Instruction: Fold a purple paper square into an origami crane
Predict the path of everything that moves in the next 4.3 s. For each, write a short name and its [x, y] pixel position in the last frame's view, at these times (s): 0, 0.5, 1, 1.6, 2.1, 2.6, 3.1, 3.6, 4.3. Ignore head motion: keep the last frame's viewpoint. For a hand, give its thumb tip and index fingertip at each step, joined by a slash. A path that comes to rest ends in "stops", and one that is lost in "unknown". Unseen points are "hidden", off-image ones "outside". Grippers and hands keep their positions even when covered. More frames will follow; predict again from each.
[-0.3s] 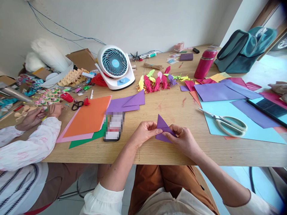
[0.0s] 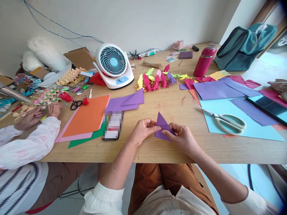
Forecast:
folded purple origami paper: [162, 127] [165, 125] [165, 124] [163, 127] [161, 131] [163, 134] [161, 137] [159, 143] [169, 132]
left hand: [164, 129]/[161, 127] [164, 129]/[161, 131] [161, 129]/[156, 135] [163, 128]/[150, 132] [162, 126]/[153, 133] [165, 133]/[159, 137] [162, 135]/[156, 140] [154, 125]/[144, 131] [163, 128]/[155, 134]
right hand: [163, 131]/[170, 137] [164, 128]/[170, 134] [165, 127]/[172, 133] [162, 130]/[169, 135] [161, 134]/[169, 139] [160, 137]/[167, 140] [160, 140]/[168, 143] [159, 145]/[169, 146] [164, 129]/[164, 129]

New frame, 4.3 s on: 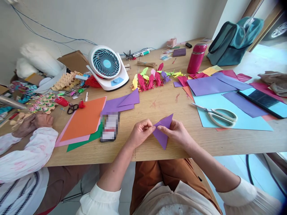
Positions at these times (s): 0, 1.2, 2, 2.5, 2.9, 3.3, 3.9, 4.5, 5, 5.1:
folded purple origami paper: [163, 130] [164, 133] [163, 135] [166, 128] [166, 125] [158, 119] [159, 115] [161, 113] stops
left hand: [157, 126]/[150, 132] [157, 126]/[154, 130] [157, 125]/[155, 129] [156, 123]/[153, 127] [163, 128]/[155, 135] [154, 120]/[149, 128] [154, 120]/[151, 127] [158, 120]/[154, 126] [157, 118]/[152, 124] [157, 118]/[152, 124]
right hand: [157, 127]/[158, 127] [166, 118]/[170, 124] [156, 127]/[162, 131] [163, 119]/[165, 123] [165, 117]/[166, 120] [157, 128]/[162, 133] [156, 129]/[161, 135] [158, 130]/[163, 133] stops

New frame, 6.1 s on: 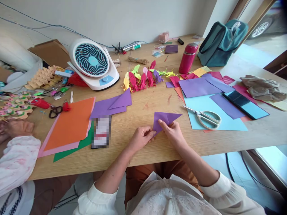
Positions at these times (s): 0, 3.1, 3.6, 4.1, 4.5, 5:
folded purple origami paper: [164, 119] [160, 111] [157, 119] [154, 127] [155, 122] [153, 114]
right hand: [158, 121]/[163, 130] [157, 114]/[163, 118] [157, 114]/[157, 116] [154, 122]/[157, 123] [156, 118]/[160, 121] [158, 115]/[164, 121]

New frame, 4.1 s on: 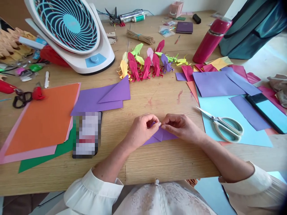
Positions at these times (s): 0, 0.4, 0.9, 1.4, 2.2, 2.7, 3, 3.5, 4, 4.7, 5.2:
folded purple origami paper: [160, 135] [161, 129] [160, 117] [161, 114] [163, 135] [159, 137] [161, 140] [164, 136] [164, 139] [164, 134] [162, 138]
left hand: [159, 124]/[158, 127] [159, 122]/[156, 127] [150, 114]/[148, 120] [147, 111]/[136, 122] [154, 121]/[141, 130] [154, 118]/[150, 124] [169, 146]/[160, 136] [158, 133]/[161, 129] [163, 134]/[163, 136] [153, 128]/[158, 129] [153, 130]/[158, 132]
right hand: [161, 129]/[164, 130] [164, 123]/[168, 127] [167, 120]/[173, 127] [174, 114]/[190, 123] [168, 129]/[161, 128] [167, 130]/[167, 132] [169, 131]/[168, 132] [171, 131]/[169, 132] [170, 133]/[170, 134] [173, 126]/[172, 129] [175, 140]/[166, 132]

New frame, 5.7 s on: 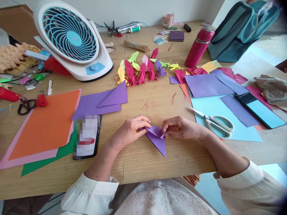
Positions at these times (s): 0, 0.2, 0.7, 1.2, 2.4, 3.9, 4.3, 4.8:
folded purple origami paper: [157, 137] [158, 137] [159, 130] [159, 130] [154, 132] [160, 134] stops
left hand: [146, 128]/[152, 129] [146, 128]/[152, 129] [145, 126]/[149, 125] [144, 127]/[146, 128] [151, 124]/[149, 123] [158, 135]/[158, 129] stops
right hand: [165, 138]/[163, 135] [165, 138]/[164, 136] [165, 131]/[165, 131] [164, 128]/[164, 129] [163, 133]/[162, 133] [162, 132]/[161, 131] [164, 127]/[163, 129] [167, 127]/[163, 128]

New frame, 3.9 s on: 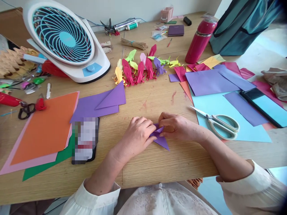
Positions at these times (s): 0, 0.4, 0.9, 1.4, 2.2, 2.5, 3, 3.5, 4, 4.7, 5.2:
folded purple origami paper: [160, 136] [159, 135] [160, 135] [160, 135] [160, 135] [160, 132] [160, 133] [158, 133] [155, 134] stops
left hand: [158, 137]/[157, 131] [157, 136]/[157, 131] [158, 135]/[157, 131] [158, 138]/[155, 129] [158, 136]/[157, 130] [159, 134]/[157, 128] [158, 130]/[157, 129] [146, 132]/[146, 133] [140, 131]/[143, 131] [137, 129]/[138, 130] [134, 129]/[137, 131]
right hand: [161, 134]/[161, 133] [164, 129]/[163, 131] [167, 128]/[163, 130] [165, 134]/[162, 128] [164, 134]/[165, 132] [165, 127]/[168, 127] [160, 127]/[163, 127] [157, 130]/[162, 130] [156, 130]/[160, 131] [157, 126]/[161, 128] [156, 125]/[160, 128]

